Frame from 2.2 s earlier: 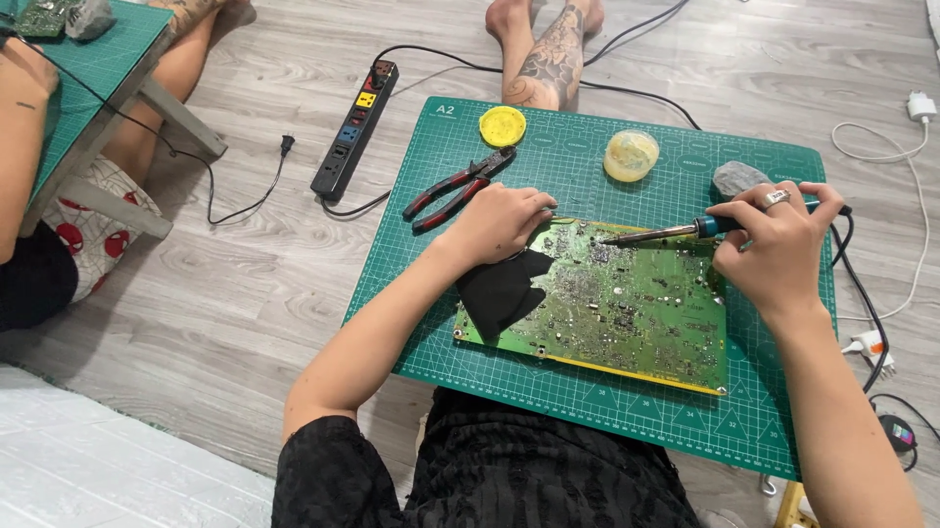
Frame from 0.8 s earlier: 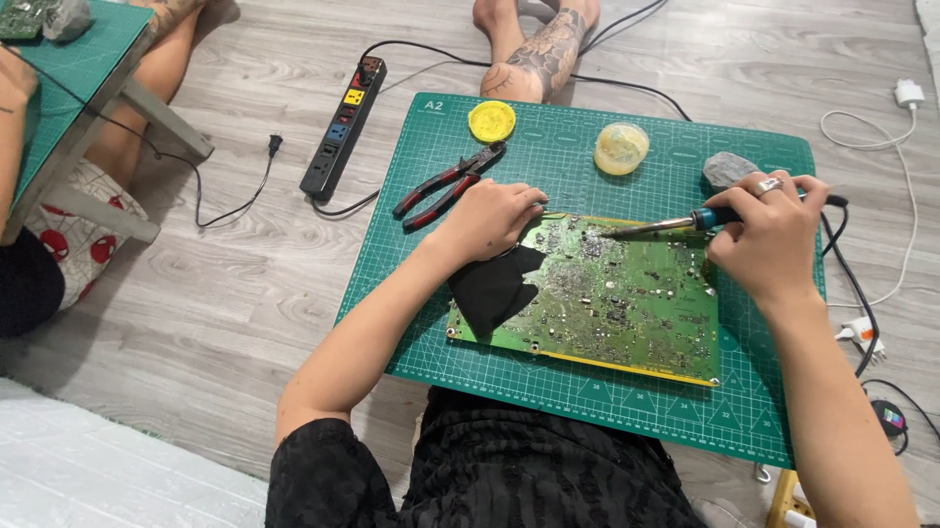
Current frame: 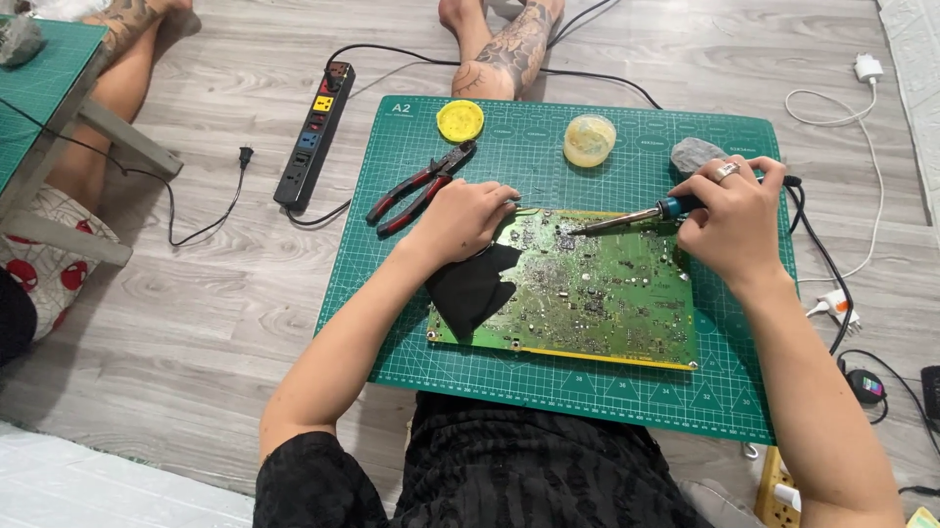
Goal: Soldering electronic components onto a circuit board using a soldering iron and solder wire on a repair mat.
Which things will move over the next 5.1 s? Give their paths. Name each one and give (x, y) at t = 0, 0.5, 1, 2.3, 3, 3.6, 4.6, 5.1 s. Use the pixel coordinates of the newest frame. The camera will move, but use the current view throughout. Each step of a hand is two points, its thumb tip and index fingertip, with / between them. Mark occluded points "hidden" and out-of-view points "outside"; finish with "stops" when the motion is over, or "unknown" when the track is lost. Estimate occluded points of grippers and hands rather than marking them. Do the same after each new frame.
right hand: (701, 210)/(676, 196) (700, 211)/(675, 197) (701, 213)/(674, 199) (699, 216)/(675, 203) (709, 210)/(684, 197) (714, 206)/(685, 195) (718, 188)/(679, 188) (712, 196)/(681, 197)

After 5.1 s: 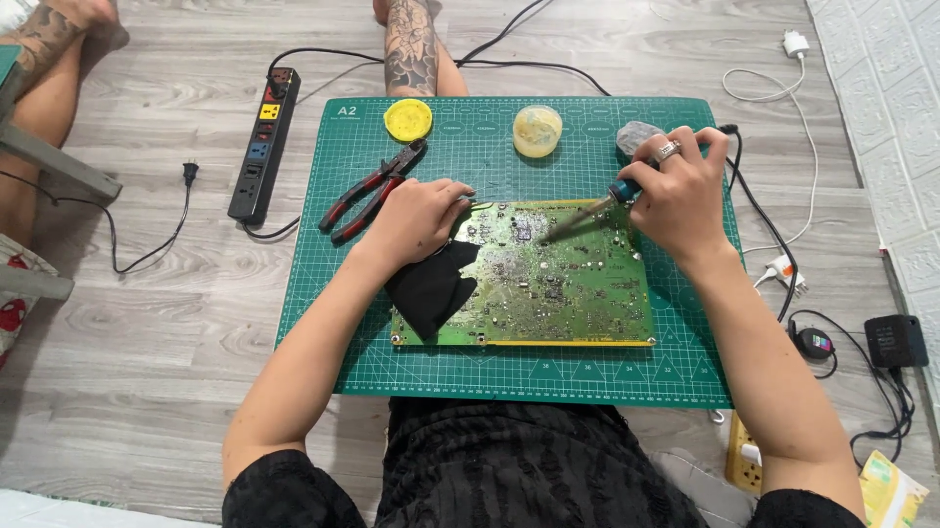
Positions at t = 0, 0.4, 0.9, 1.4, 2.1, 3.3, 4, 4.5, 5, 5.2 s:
left hand: (467, 201)/(470, 194) (466, 202)/(469, 193) (467, 202)/(470, 194) (467, 203)/(470, 195) (467, 202)/(470, 194) (469, 203)/(473, 195) (466, 207)/(465, 210) (472, 213)/(456, 216) stops

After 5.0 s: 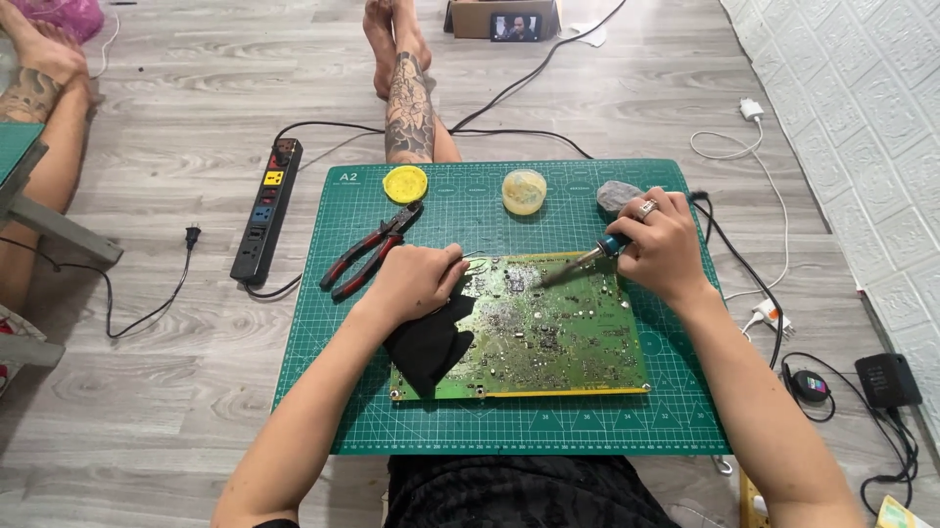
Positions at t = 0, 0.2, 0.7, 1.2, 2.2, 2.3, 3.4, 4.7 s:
right hand: (637, 239)/(613, 232) (633, 240)/(609, 233) (632, 242)/(606, 234) (634, 242)/(607, 233) (609, 246)/(603, 236) (608, 243)/(600, 234) (615, 235)/(595, 232) (624, 243)/(601, 236)

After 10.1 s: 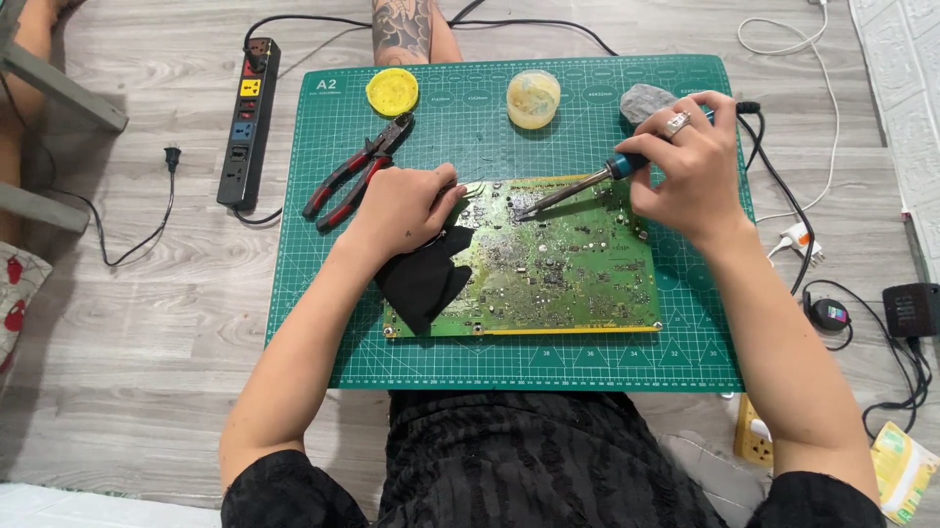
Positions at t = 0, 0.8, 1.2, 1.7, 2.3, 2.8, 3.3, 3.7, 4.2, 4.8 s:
soldering iron with teal and black handle: (618, 167) (627, 165) (622, 173) (622, 167) (619, 168) (637, 146) (650, 133) (661, 128) (668, 123) (682, 127)
left hand: (457, 188)/(441, 189) (457, 188)/(441, 188) (457, 188)/(443, 188) (458, 188)/(442, 189) (458, 191)/(442, 193) (462, 188)/(468, 176) (451, 204)/(470, 176) (459, 193)/(469, 178) (468, 190)/(464, 183) (459, 190)/(468, 175)
right hand: (641, 156)/(621, 150) (650, 156)/(631, 150) (647, 162)/(624, 155) (645, 160)/(626, 154) (643, 165)/(622, 154) (659, 153)/(642, 135) (672, 142)/(661, 122) (680, 141)/(677, 123) (684, 142)/(683, 120) (696, 151)/(703, 130)

